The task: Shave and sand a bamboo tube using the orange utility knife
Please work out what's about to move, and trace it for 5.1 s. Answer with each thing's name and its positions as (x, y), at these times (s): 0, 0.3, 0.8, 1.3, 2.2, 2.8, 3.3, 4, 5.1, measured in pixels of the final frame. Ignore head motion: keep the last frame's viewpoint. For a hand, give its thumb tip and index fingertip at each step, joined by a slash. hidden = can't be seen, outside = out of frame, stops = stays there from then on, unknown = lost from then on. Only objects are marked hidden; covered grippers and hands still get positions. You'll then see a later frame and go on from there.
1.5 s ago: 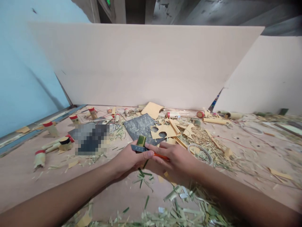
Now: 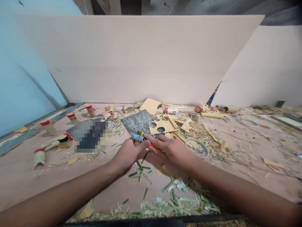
orange utility knife: (149, 142) (159, 129) (159, 130) (152, 142) (152, 138) (152, 137) (150, 141) (150, 144) (152, 137)
left hand: (152, 141)/(147, 141) (150, 136)/(142, 143) (152, 143)/(150, 142) (154, 145)/(144, 148) (150, 139)/(142, 143) (149, 137)/(141, 144) (150, 139)/(141, 147) (151, 141)/(145, 143) (149, 137)/(142, 143)
right hand: (151, 149)/(145, 136) (158, 133)/(157, 124) (159, 133)/(155, 124) (154, 147)/(147, 134) (152, 144)/(148, 131) (153, 141)/(150, 129) (151, 145)/(147, 134) (150, 149)/(145, 137) (152, 143)/(150, 132)

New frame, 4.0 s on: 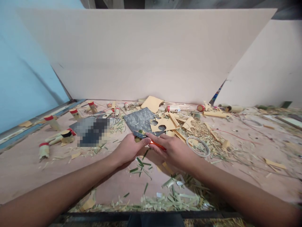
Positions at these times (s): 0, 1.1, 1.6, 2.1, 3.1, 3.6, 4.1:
orange utility knife: (151, 141) (154, 134) (150, 140) (158, 130) (156, 132) (153, 137) (150, 145)
right hand: (151, 146)/(146, 135) (154, 140)/(151, 129) (151, 145)/(146, 134) (157, 135)/(155, 124) (156, 138)/(151, 125) (154, 143)/(149, 130) (152, 151)/(145, 138)

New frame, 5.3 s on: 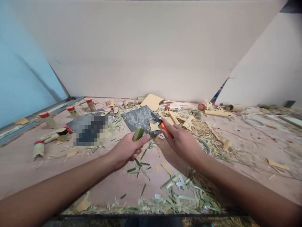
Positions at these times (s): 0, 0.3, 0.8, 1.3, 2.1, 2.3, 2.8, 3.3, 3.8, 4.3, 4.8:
orange utility knife: (163, 125) (153, 136) (147, 146) (147, 147) (149, 142) (148, 142) (157, 129) (152, 139) (146, 147) (147, 142) (148, 144)
left hand: (152, 136)/(141, 142) (152, 140)/(144, 143) (152, 147)/(145, 144) (152, 148)/(145, 142) (149, 139)/(142, 149) (152, 141)/(143, 146) (150, 137)/(142, 143) (152, 143)/(142, 146) (151, 152)/(148, 144) (151, 143)/(140, 149) (150, 143)/(140, 150)
right hand: (161, 130)/(160, 119) (155, 140)/(150, 127) (151, 153)/(143, 138) (150, 153)/(143, 138) (151, 148)/(146, 135) (150, 150)/(145, 136) (157, 134)/(155, 123) (153, 145)/(147, 132) (150, 154)/(143, 140) (149, 150)/(144, 136) (151, 151)/(145, 137)

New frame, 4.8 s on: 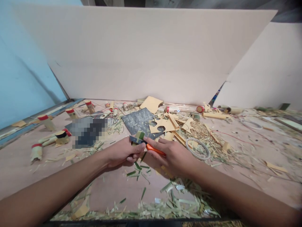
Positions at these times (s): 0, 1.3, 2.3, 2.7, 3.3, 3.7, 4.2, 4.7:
orange utility knife: (148, 146) (155, 134) (147, 149) (147, 149) (163, 126) (151, 140) (147, 149) (166, 124)
left hand: (150, 146)/(140, 152) (146, 136)/(142, 145) (150, 152)/(147, 143) (151, 151)/(147, 144) (151, 141)/(140, 145) (151, 144)/(140, 149) (151, 147)/(146, 147) (150, 141)/(140, 146)
right hand: (151, 153)/(144, 139) (155, 140)/(152, 127) (150, 157)/(142, 142) (149, 157)/(143, 141) (162, 129)/(162, 120) (152, 145)/(148, 133) (148, 155)/(142, 140) (163, 130)/(162, 121)

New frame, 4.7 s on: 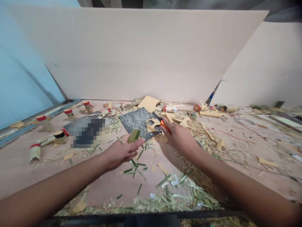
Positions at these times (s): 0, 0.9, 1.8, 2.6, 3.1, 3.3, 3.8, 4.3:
short green bamboo tube: (134, 136) (134, 134) (135, 135) (135, 136) (134, 134) (133, 136) (134, 143) (135, 137)
orange utility knife: (162, 123) (149, 136) (144, 147) (150, 134) (144, 146) (145, 138) (155, 125) (149, 135)
left hand: (146, 139)/(136, 144) (143, 135)/(137, 144) (148, 147)/(144, 142) (148, 142)/(141, 142) (148, 143)/(142, 143) (147, 137)/(139, 143) (141, 131)/(137, 143) (145, 137)/(141, 142)
right hand: (159, 129)/(159, 120) (150, 141)/(146, 130) (146, 152)/(139, 138) (151, 137)/(147, 126) (146, 152)/(140, 138) (145, 145)/(141, 132) (154, 129)/(152, 121) (150, 139)/(146, 128)

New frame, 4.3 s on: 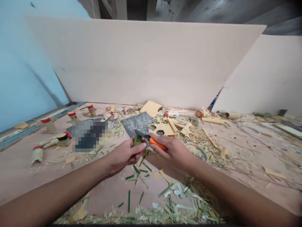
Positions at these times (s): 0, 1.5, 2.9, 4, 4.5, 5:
orange utility knife: (151, 141) (150, 142) (146, 151) (154, 134) (147, 148) (154, 137)
right hand: (153, 145)/(149, 133) (151, 147)/(146, 134) (149, 157)/(142, 143) (153, 142)/(152, 130) (149, 154)/(143, 140) (154, 141)/(152, 129)

